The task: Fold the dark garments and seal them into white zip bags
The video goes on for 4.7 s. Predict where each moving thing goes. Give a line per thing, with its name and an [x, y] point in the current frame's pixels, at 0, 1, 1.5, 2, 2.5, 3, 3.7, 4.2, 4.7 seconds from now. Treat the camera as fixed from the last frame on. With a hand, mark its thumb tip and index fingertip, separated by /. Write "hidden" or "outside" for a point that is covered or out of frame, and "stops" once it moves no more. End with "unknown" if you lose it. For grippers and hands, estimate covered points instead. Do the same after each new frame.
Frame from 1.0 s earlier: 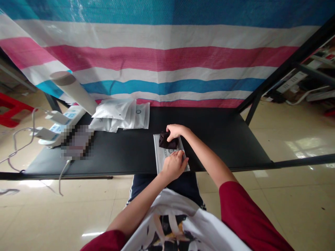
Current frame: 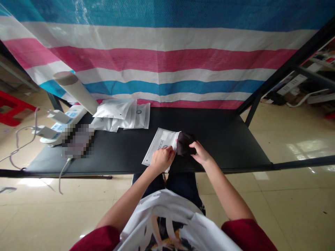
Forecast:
white zip bag: [162, 148] [165, 145] [166, 146] [166, 145] [165, 145] [166, 156] [138, 153] [109, 150] [109, 150]
left hand: [173, 152]/[172, 154] [177, 149]/[176, 154] [179, 149]/[176, 153] [178, 164]/[178, 160] [176, 163]/[179, 165] [183, 175]/[185, 177] [119, 174]/[123, 172] [78, 170]/[84, 166] [114, 123]/[103, 106]
right hand: [189, 144]/[187, 142] [174, 142]/[174, 146] [174, 143]/[172, 141] [179, 161]/[184, 161] [180, 161]/[185, 161] [178, 147]/[183, 147] [178, 138]/[179, 138] [175, 141]/[176, 142] [175, 143]/[174, 143]

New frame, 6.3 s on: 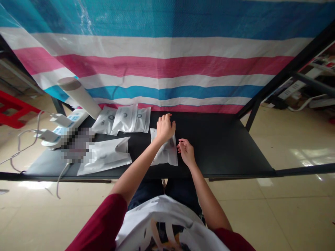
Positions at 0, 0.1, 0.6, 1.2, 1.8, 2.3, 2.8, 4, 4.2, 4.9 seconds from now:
dark garment: [165, 146] [165, 148] [165, 149] [165, 149] [166, 145] [183, 141] [181, 143] [169, 143] [168, 147] [172, 141]
left hand: [173, 123]/[171, 117] [172, 127]/[170, 125] [171, 131]/[171, 131] [172, 129]/[173, 130] [166, 144]/[163, 133] [171, 148]/[167, 136] [168, 144]/[165, 135] [151, 146]/[146, 137] [152, 148]/[146, 138] [154, 143]/[156, 145]
right hand: [179, 143]/[178, 142] [179, 140]/[178, 140] [172, 132]/[171, 135] [175, 164]/[174, 169] [172, 145]/[173, 148] [180, 146]/[181, 144] [186, 144]/[186, 143] [187, 143]/[193, 137] [190, 146]/[193, 143] [196, 140]/[191, 142]

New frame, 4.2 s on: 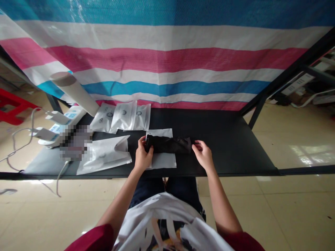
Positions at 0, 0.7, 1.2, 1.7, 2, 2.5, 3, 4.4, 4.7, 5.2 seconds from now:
dark garment: [169, 145] [173, 140] [175, 147] [173, 144] [176, 143] [187, 116] [177, 140] [178, 151] [182, 137] [177, 149]
left hand: [152, 146]/[147, 136] [155, 142]/[156, 144] [160, 149]/[160, 147] [161, 145]/[164, 134] [176, 142]/[174, 132] [161, 52]/[160, 50] [153, 108]/[149, 95] [149, 129]/[146, 126] [133, 115]/[135, 109] [150, 124]/[147, 114]
right hand: [192, 145]/[194, 142] [198, 139]/[193, 140] [195, 144]/[193, 147] [188, 142]/[188, 136] [186, 147]/[188, 137] [217, 125]/[221, 114] [256, 102]/[252, 95] [229, 152]/[222, 148] [249, 138]/[249, 134] [210, 123]/[211, 120]

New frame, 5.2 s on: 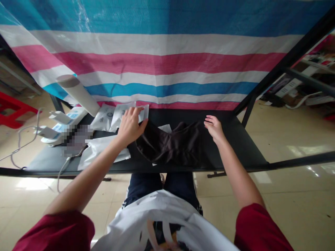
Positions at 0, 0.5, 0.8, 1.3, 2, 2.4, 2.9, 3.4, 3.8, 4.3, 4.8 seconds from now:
dark garment: [173, 144] [169, 144] [177, 124] [172, 130] [168, 141] [167, 142] [166, 143] [168, 142] [177, 143] [169, 143] [168, 142]
left hand: [148, 120]/[145, 111] [144, 154]/[149, 153] [146, 116]/[150, 115] [141, 133]/[143, 129] [166, 153]/[161, 138] [164, 152]/[160, 139] [152, 154]/[143, 143] [156, 148]/[148, 137] [171, 156]/[176, 145] [156, 168]/[159, 155] [177, 146]/[167, 133]
right hand: [204, 120]/[205, 117] [195, 165]/[193, 163] [211, 121]/[209, 119] [214, 144]/[212, 141] [175, 148]/[180, 136] [176, 149]/[179, 137] [189, 141]/[188, 137] [188, 144]/[187, 141] [194, 144]/[191, 142] [178, 158]/[177, 154] [178, 158]/[177, 154]

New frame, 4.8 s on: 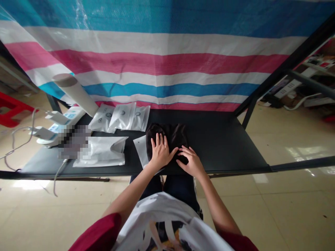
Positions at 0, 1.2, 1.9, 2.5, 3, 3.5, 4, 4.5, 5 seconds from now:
dark garment: [169, 144] [170, 147] [170, 136] [171, 137] [171, 138] [172, 145] [172, 146] [177, 139] [176, 148]
left hand: [178, 148]/[168, 135] [150, 165]/[160, 156] [154, 141]/[153, 144] [157, 138]/[152, 134] [157, 139]/[156, 137] [152, 144]/[156, 143] [156, 156]/[158, 148] [159, 145]/[162, 142] [182, 180]/[186, 174]
right hand: [178, 160]/[177, 156] [183, 173]/[181, 161] [189, 143]/[188, 146] [184, 138]/[188, 131] [186, 139]/[185, 136] [191, 142]/[189, 143] [191, 144]/[190, 144] [195, 140]/[195, 134] [178, 134]/[176, 130]

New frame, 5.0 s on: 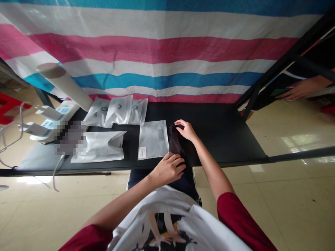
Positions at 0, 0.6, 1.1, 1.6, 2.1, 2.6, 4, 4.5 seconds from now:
white zip bag: [153, 140] [153, 140] [153, 140] [153, 140] [151, 140] [155, 138] [160, 142] [161, 142]
dark garment: [175, 142] [179, 140] [177, 135] [173, 136] [177, 137] [177, 142] [165, 136] [165, 136]
left hand: [182, 173]/[186, 167] [178, 150]/[174, 138] [176, 140]/[173, 135] [173, 150]/[169, 139] [169, 147]/[164, 143] [165, 145]/[165, 148] [179, 153]/[173, 148] [177, 160]/[175, 159]
right hand: [177, 128]/[175, 124] [177, 128]/[176, 125] [178, 155]/[174, 147] [175, 136]/[174, 130] [176, 146]/[176, 136] [178, 135]/[170, 137] [178, 140]/[177, 144] [175, 155]/[181, 156]

